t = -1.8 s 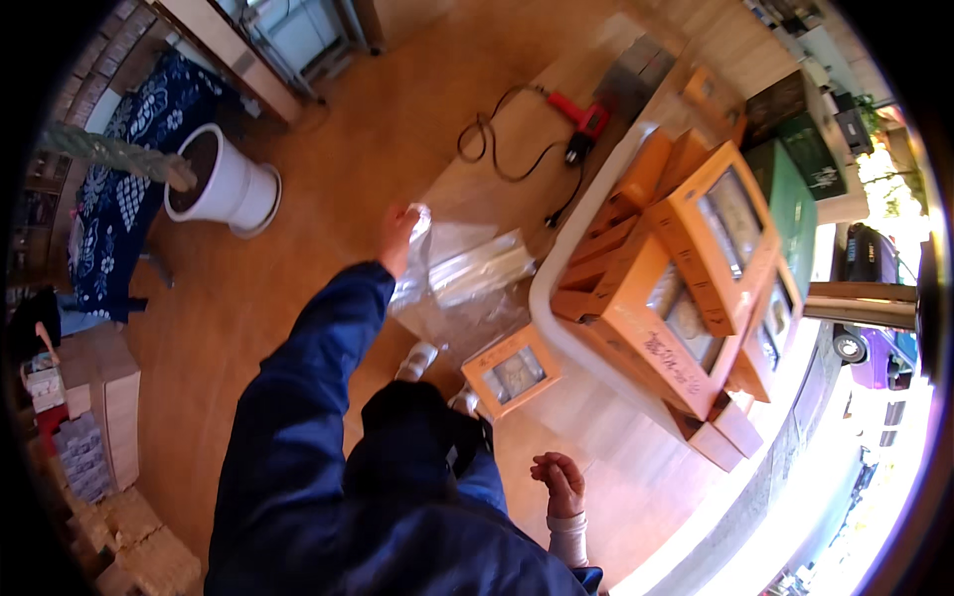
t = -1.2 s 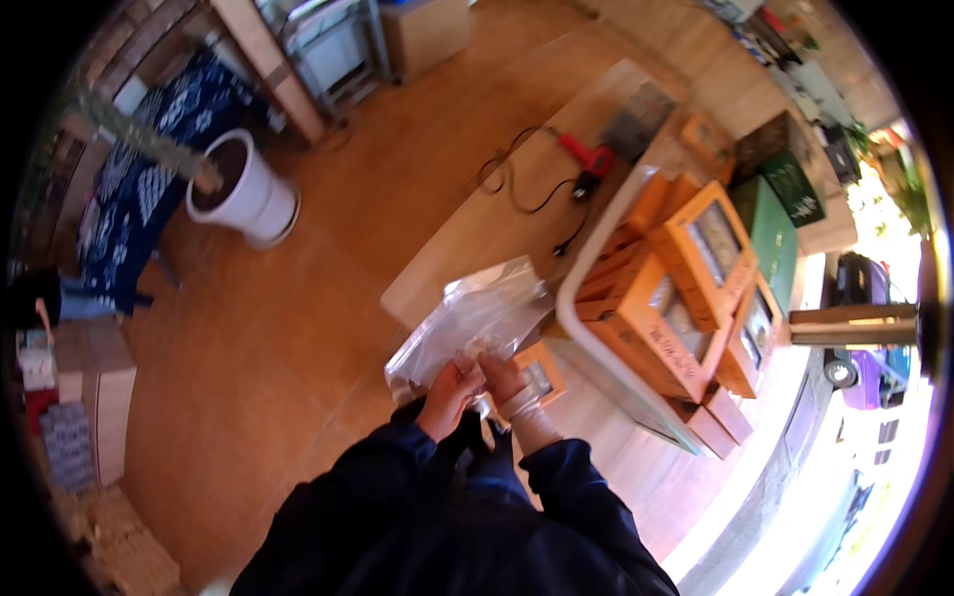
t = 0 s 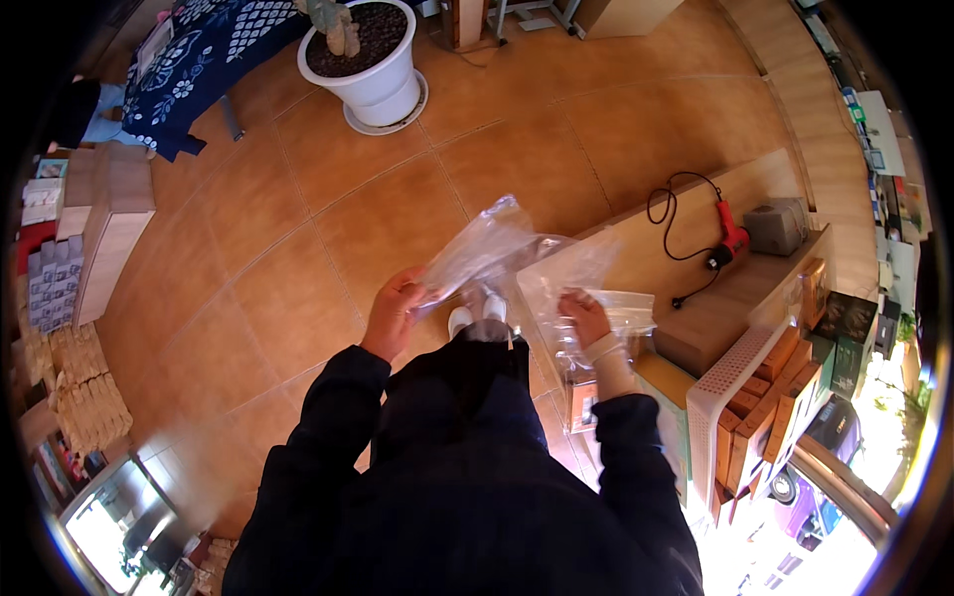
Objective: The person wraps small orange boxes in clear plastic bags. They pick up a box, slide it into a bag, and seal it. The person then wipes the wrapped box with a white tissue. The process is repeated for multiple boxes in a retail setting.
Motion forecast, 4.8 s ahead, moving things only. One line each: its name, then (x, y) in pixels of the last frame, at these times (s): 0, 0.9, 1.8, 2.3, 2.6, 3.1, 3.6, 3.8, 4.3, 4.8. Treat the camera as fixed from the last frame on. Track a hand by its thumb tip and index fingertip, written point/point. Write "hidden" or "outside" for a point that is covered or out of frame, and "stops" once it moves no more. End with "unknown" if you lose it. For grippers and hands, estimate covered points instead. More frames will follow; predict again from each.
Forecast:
clear plastic bag: (477, 250) (312, 222) (212, 316) (220, 320) (223, 340) (190, 343) (248, 244) (242, 222) (182, 199) (101, 248)
clear plastic bag: hidden hidden hidden hidden hidden hidden (151, 428) (107, 402) (104, 419) (105, 333)
clear plastic bag: (566, 291) (608, 305) hidden hidden hidden hidden hidden hidden hidden hidden
left hand: (419, 287)/(423, 274) (259, 291)/(266, 257) (181, 423)/(184, 368) (185, 395)/(186, 392) (158, 413)/(159, 386) (143, 431)/(147, 415) (125, 432)/(128, 435) (104, 418)/(110, 425) (96, 384)/(105, 384) (95, 321)/(96, 317)
right hand: (566, 300)/(563, 299) (610, 312)/(618, 295) (273, 209)/(257, 197) (271, 187)/(271, 188) (298, 195)/(294, 183) (287, 189)/(288, 184) (282, 122)/(285, 123) (258, 119)/(261, 118) (169, 175)/(170, 177) (93, 243)/(93, 244)

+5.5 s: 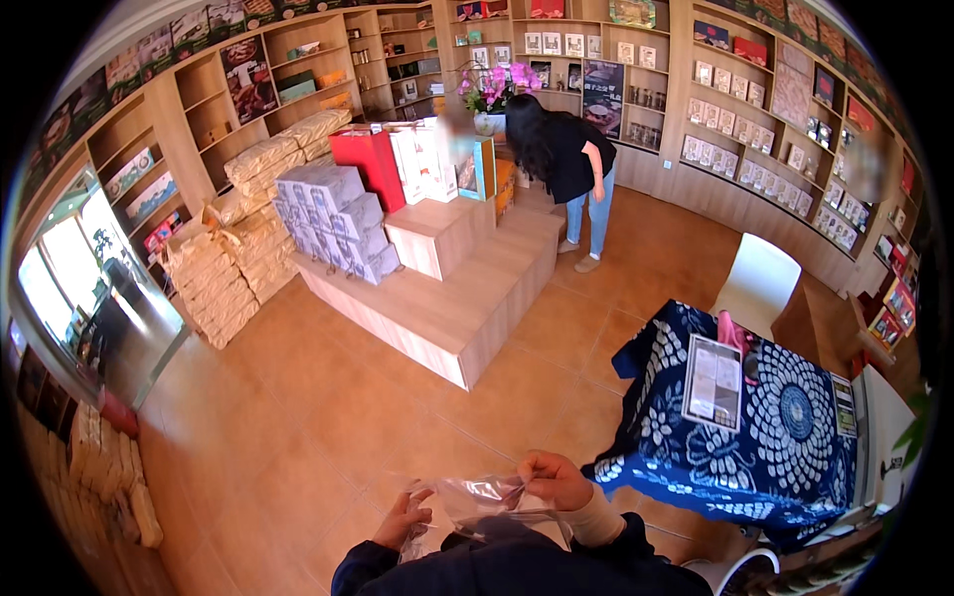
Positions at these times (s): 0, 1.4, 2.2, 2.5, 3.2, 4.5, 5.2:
clear plastic bag: (492, 510) (530, 242) (553, 215) (541, 204) (514, 196) (514, 181) (508, 187)
clear plastic bag: (422, 536) (463, 272) (503, 234) (499, 223) (484, 221) (510, 222) hidden
left hand: (426, 513)/(422, 487) (476, 240)/(479, 240) (500, 214)/(502, 214) (496, 205)/(498, 206) (475, 209)/(476, 209) (489, 214)/(481, 216) (510, 186)/(510, 191)
right hand: (529, 488)/(526, 483) (589, 247)/(593, 237) (594, 220)/(589, 219) (580, 201)/(575, 200) (543, 189)/(539, 190) (536, 175)/(533, 177) (513, 185)/(511, 187)

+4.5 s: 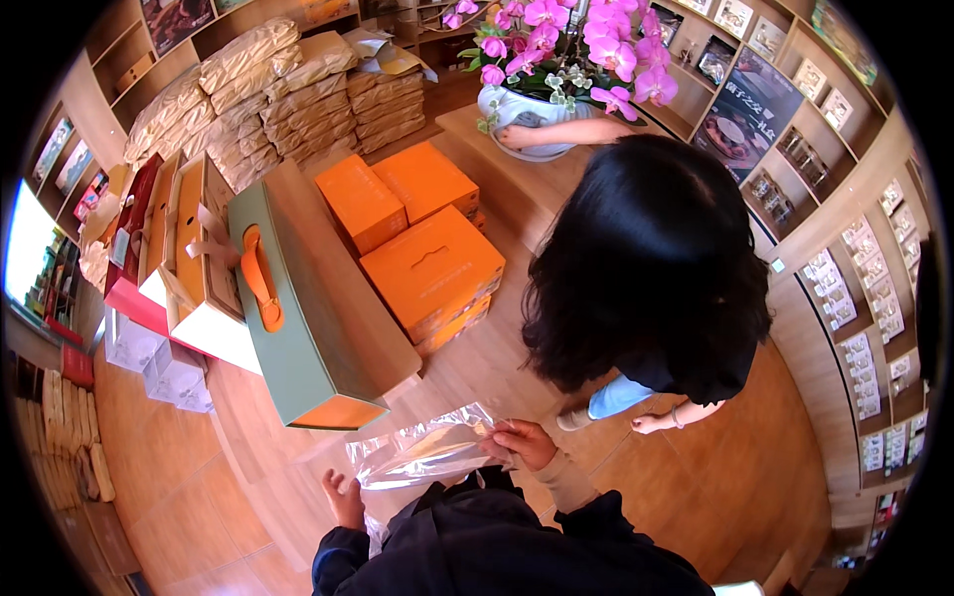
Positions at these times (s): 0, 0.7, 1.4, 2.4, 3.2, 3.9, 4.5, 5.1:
clear plastic bag: (422, 450) (399, 462) (402, 459) (422, 488) (402, 481) (351, 491) (400, 465) (451, 480)
clear plastic bag: (374, 533) hidden hidden (347, 534) (340, 549) (340, 554) (349, 549) (363, 539)
left hand: (353, 479)/(340, 471) (405, 460)/(406, 464) (410, 457)/(413, 459) (400, 471)/(381, 447) (377, 487)/(377, 487) (384, 501)/(372, 483) (402, 513)/(397, 493) (435, 515)/(438, 501)
right hand: (499, 436)/(488, 435) (411, 467)/(409, 459) (411, 470)/(417, 462) (416, 479)/(414, 473) (413, 456)/(403, 453) (381, 490)/(372, 482) (419, 459)/(422, 430) (457, 472)/(466, 461)

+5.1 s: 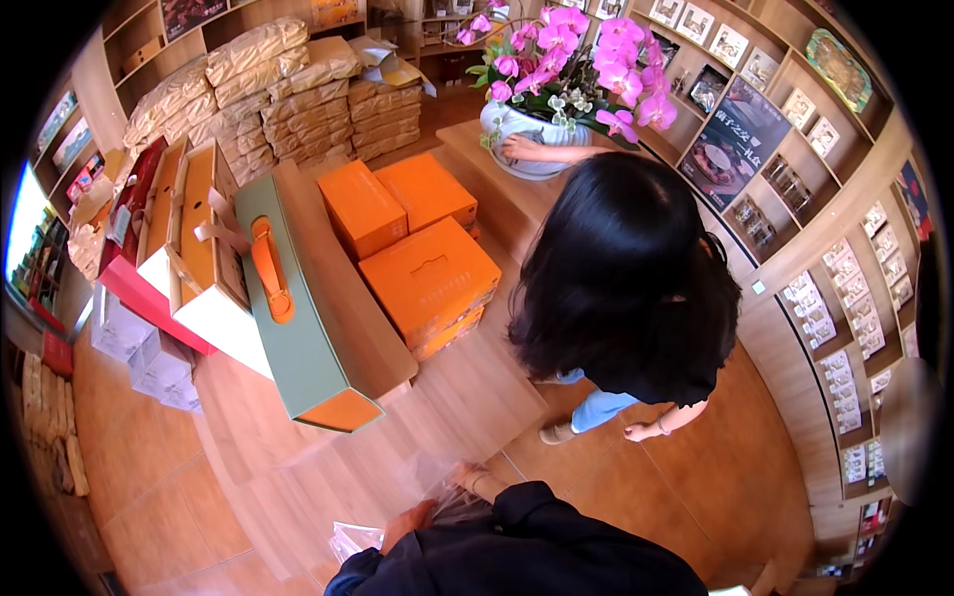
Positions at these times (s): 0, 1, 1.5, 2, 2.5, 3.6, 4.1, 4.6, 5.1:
clear plastic bag: (440, 484) (442, 472) (446, 477) (435, 459) (460, 428) (421, 428) (411, 456) (351, 501) (326, 524)
clear plastic bag: (356, 542) (367, 529) (375, 518) (380, 510) (384, 516) hidden hidden hidden (303, 589)
left hand: (430, 516)/(431, 502) (431, 499)/(430, 485) (438, 497)/(438, 481) (447, 490)/(447, 478) (473, 515)/(472, 489) (402, 452)/(405, 462) (370, 488)/(363, 481) (348, 539)/(343, 536) (361, 558)/(364, 557)
right hand: (443, 479)/(450, 468) (440, 461)/(449, 447) (437, 450)/(443, 449) (422, 423)/(428, 425) (449, 364)/(459, 354) (429, 426)/(423, 383) (387, 470)/(375, 431) (322, 510)/(308, 480) (295, 524)/(280, 490)

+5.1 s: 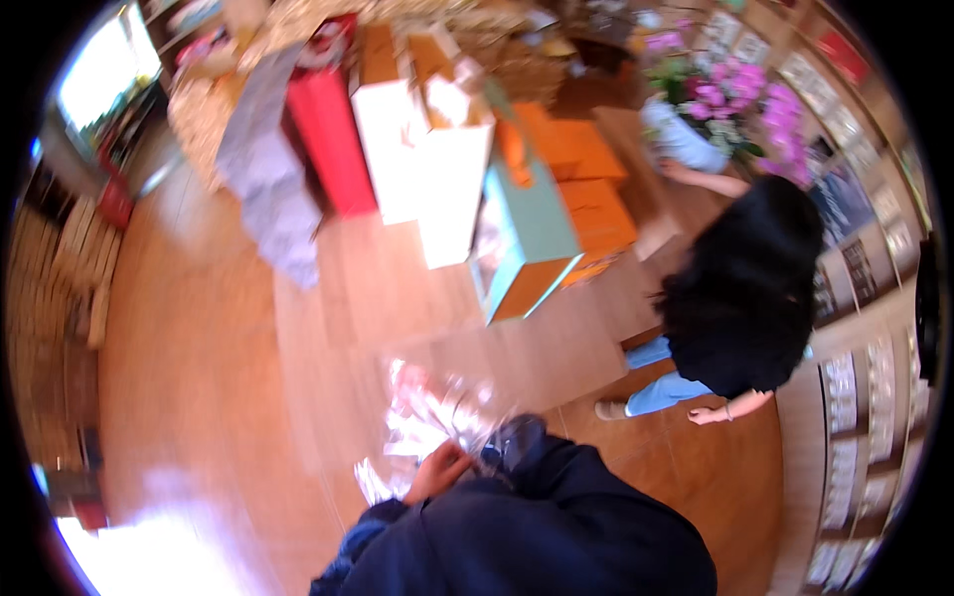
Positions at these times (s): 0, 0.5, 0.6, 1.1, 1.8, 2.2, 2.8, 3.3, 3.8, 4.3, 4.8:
clear plastic bag: (440, 413) (430, 393) (421, 410) (340, 469) (238, 560) (192, 552) outside outside outside outside hidden
clear plastic bag: (379, 480) (365, 501) (368, 502) (317, 552) (257, 591) outside outside outside outside hidden hidden
left hand: (467, 456)/(465, 457) (448, 437)/(417, 413) (451, 441)/(425, 422) (347, 499)/(342, 494) (239, 569)/(239, 567) (187, 552)/(192, 557) outside outside outside outside unknown
right hand: (400, 407)/(397, 367) (383, 399)/(371, 374) (376, 418)/(362, 399) (337, 481)/(322, 467) (259, 538)/(256, 533) (200, 521)/(201, 520) (240, 594)/outside outside (167, 592)/outside (144, 595)/outside unknown

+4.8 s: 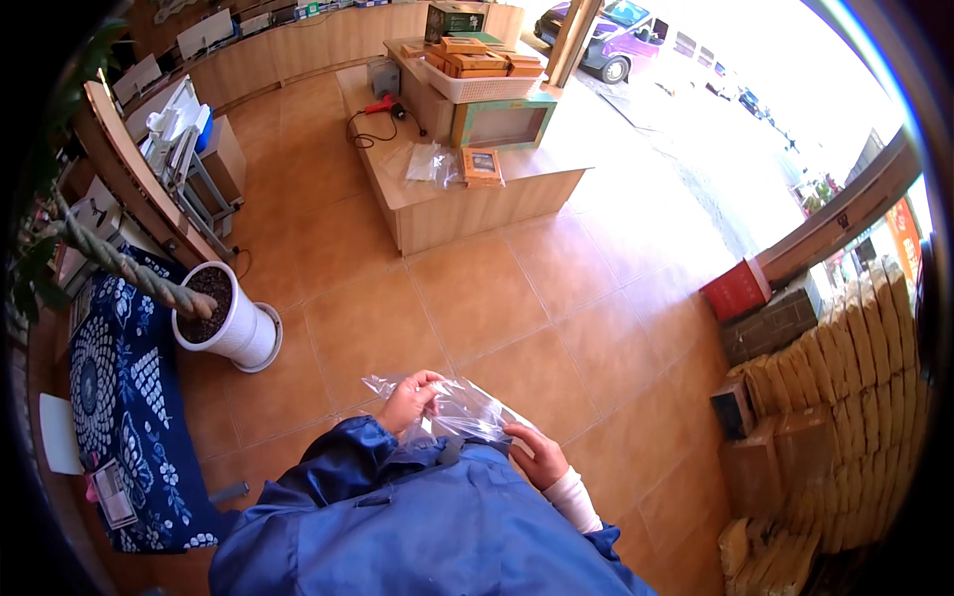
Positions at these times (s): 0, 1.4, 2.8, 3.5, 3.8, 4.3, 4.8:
clear plastic bag: (455, 407) (409, 78) (411, 87) (455, 154) (488, 179) (508, 179) (454, 213)
orange window box: (477, 63) (483, 49) (470, 40) (542, 180) (540, 196) (488, 197) (497, 183)
left hand: (439, 382)/(445, 381) (425, 57)/(423, 54) (378, 75)/(379, 82) (476, 170)/(472, 173) (509, 188)/(502, 196) (527, 190)/(528, 181) (497, 230)/(491, 232)
right hand: (515, 446)/(512, 427) (502, 62)/(506, 55) (502, 42)/(482, 48) (512, 141)/(503, 172) (512, 156)/(504, 189) (485, 158)/(478, 180) (486, 152)/(470, 176)

